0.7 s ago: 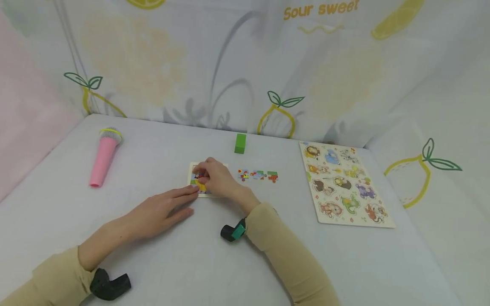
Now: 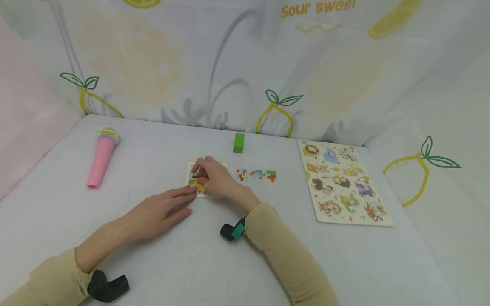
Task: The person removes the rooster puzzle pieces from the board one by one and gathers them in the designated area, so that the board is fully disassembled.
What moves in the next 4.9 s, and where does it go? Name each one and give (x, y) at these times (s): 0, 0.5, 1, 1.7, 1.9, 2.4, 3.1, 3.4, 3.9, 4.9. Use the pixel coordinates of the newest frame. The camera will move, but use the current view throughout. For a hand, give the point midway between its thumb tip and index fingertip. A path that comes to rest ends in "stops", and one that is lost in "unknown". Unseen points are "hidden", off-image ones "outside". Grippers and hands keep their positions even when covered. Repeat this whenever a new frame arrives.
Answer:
purple and green puzzle piece: (197, 178) (197, 177) (198, 178) (228, 165) (240, 170) (243, 184) stops
right hand: (191, 177) (191, 176) (192, 175) (223, 164) (238, 167) (241, 183) (241, 184) (241, 184) (240, 188) (234, 175)

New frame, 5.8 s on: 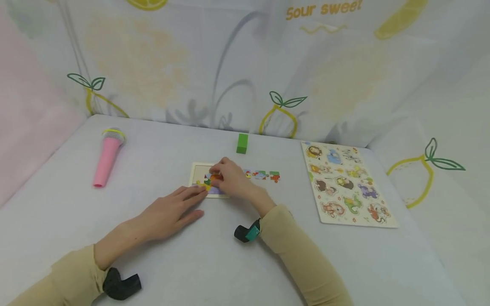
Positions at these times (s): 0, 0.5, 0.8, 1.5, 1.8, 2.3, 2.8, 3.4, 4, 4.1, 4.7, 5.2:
dark green and pale blue puzzle piece: (208, 179) (209, 179) (209, 179) (209, 178) (210, 178) (210, 176) (211, 176) (217, 174) (261, 176) (264, 181) (264, 187) (262, 187)
right hand: (206, 178) (205, 178) (206, 178) (206, 177) (206, 177) (205, 174) (205, 177) (211, 172) (257, 175) (259, 178) (260, 182) (258, 182)

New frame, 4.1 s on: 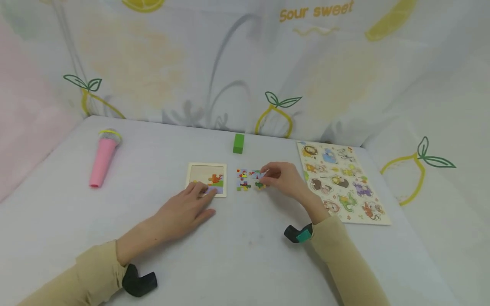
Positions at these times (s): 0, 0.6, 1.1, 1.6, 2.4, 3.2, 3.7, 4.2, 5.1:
right hand: (255, 178) (256, 181) (254, 181) (255, 181) (257, 187) (256, 188) (235, 176) (212, 181) (212, 181)

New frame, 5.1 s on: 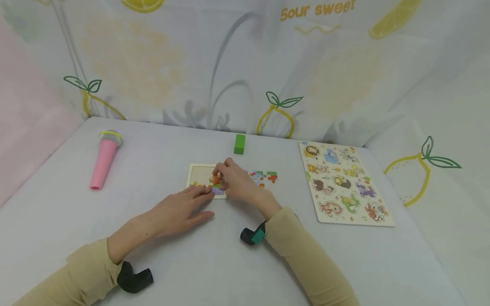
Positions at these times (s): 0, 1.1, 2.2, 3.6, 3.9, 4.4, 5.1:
orange and green puzzle piece: (217, 179) (218, 178) (272, 179) (273, 187) stops
left hand: (209, 204) (208, 204) (208, 204) (208, 204) (208, 204) (208, 203) (196, 194)
right hand: (213, 182) (210, 180) (267, 179) (271, 186) (271, 188) (270, 188) (243, 187)

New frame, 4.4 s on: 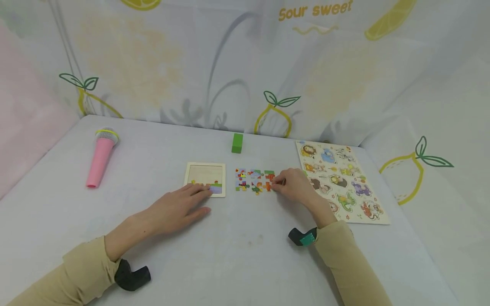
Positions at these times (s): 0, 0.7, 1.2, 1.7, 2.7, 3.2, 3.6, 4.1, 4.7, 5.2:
purple and yellow corner puzzle piece: hidden (193, 189) (193, 189) (191, 188) (193, 185) (196, 184) (199, 185) (244, 190) (242, 201) (241, 201)
left hand: (206, 201) (194, 192) (185, 183) stops
right hand: (268, 186) (241, 185) (187, 186) (187, 188) (192, 182) (192, 183) (198, 183) (240, 187) (239, 197) (238, 195)

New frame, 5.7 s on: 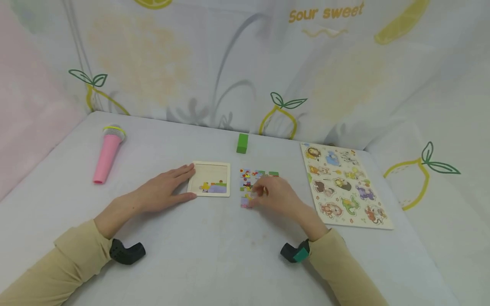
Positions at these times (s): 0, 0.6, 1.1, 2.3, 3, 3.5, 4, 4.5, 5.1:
yellow and lavender puzzle piece: (208, 187) (208, 187) (208, 187) (206, 186) (206, 187) (206, 186) (206, 185) (207, 183) (247, 177)
right hand: (246, 199) (245, 203) (246, 203) (198, 188) (198, 188) (197, 187) (197, 187) (199, 184) (241, 176)

